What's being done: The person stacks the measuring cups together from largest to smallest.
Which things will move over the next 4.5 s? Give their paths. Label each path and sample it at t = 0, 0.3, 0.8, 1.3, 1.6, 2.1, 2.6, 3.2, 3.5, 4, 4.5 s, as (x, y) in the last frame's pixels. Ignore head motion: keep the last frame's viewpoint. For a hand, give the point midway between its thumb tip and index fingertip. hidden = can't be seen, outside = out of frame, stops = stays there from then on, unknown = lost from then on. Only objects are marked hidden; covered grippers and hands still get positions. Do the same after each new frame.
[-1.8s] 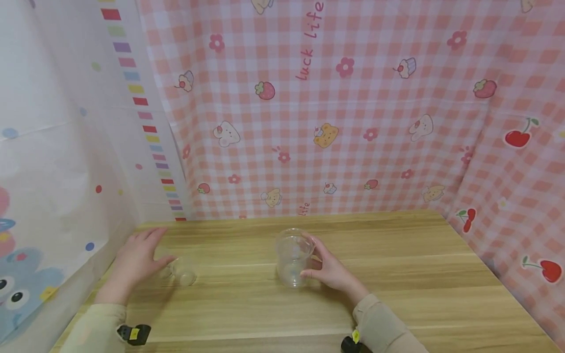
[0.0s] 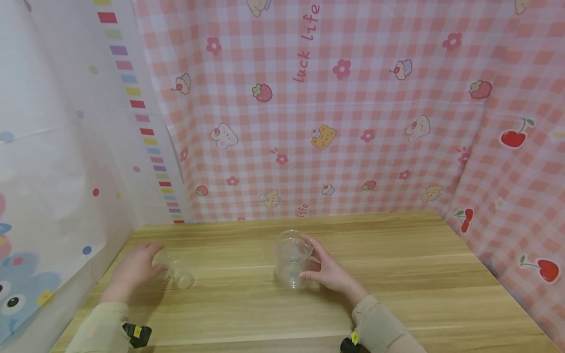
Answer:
medium clear plastic measuring cup: (164, 266) (163, 266) (161, 265) (157, 262) (154, 257) (154, 250) (156, 245) (162, 244) (167, 244) (174, 243) (185, 244)
left hand: (170, 252) (169, 253) (167, 253) (163, 248) (161, 245) (161, 239) (162, 235) (166, 233) (170, 233) (177, 232) (188, 232)

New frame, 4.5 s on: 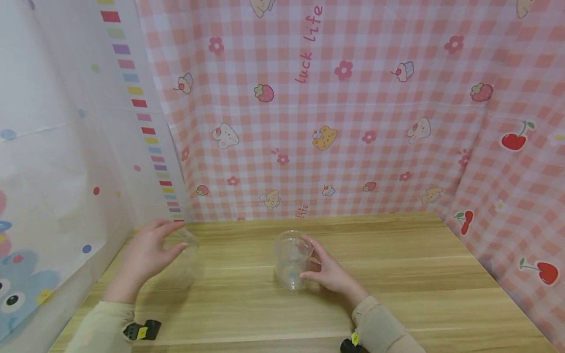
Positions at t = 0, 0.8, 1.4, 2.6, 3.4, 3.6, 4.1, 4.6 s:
medium clear plastic measuring cup: (185, 243) (200, 244) (212, 248) (231, 247) (244, 242) (247, 240) (251, 232) (261, 226)
left hand: (188, 231) (202, 234) (215, 236) (234, 236) (245, 229) (247, 227) (252, 223) (260, 218)

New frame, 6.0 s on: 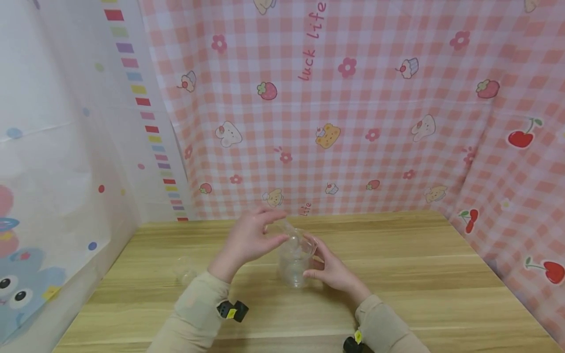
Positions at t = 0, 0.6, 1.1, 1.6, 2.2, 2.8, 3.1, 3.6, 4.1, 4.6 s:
medium clear plastic measuring cup: (286, 233) (291, 242) (293, 246) (295, 250) (297, 252) (297, 254) (298, 256) (299, 257) stops
left hand: (287, 223) (293, 229) (297, 232) (298, 238) (299, 241) (301, 244) stops

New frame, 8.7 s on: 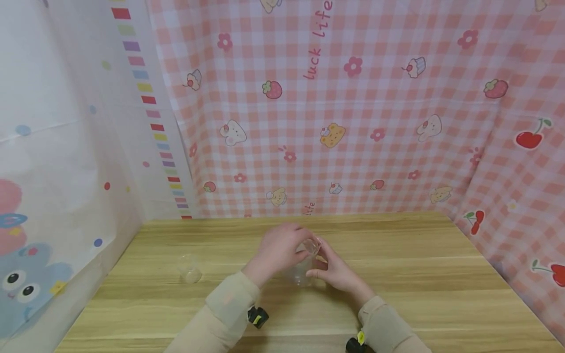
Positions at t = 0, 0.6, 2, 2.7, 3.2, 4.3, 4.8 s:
left hand: (309, 243) (302, 243) (269, 244) (247, 251) (229, 255) (201, 258) (197, 259)

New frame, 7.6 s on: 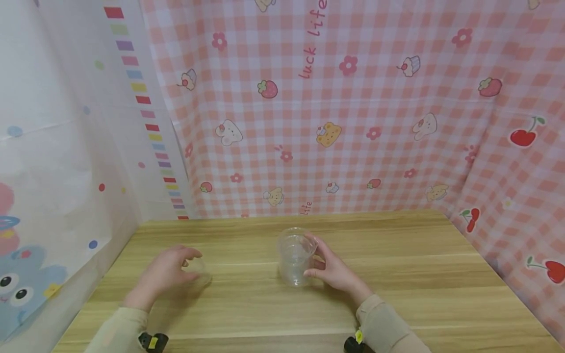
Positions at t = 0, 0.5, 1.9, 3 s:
small clear plastic measuring cup: (199, 272) (207, 272) (231, 265) (250, 245)
left hand: (204, 262) (211, 263) (236, 258) (253, 238)

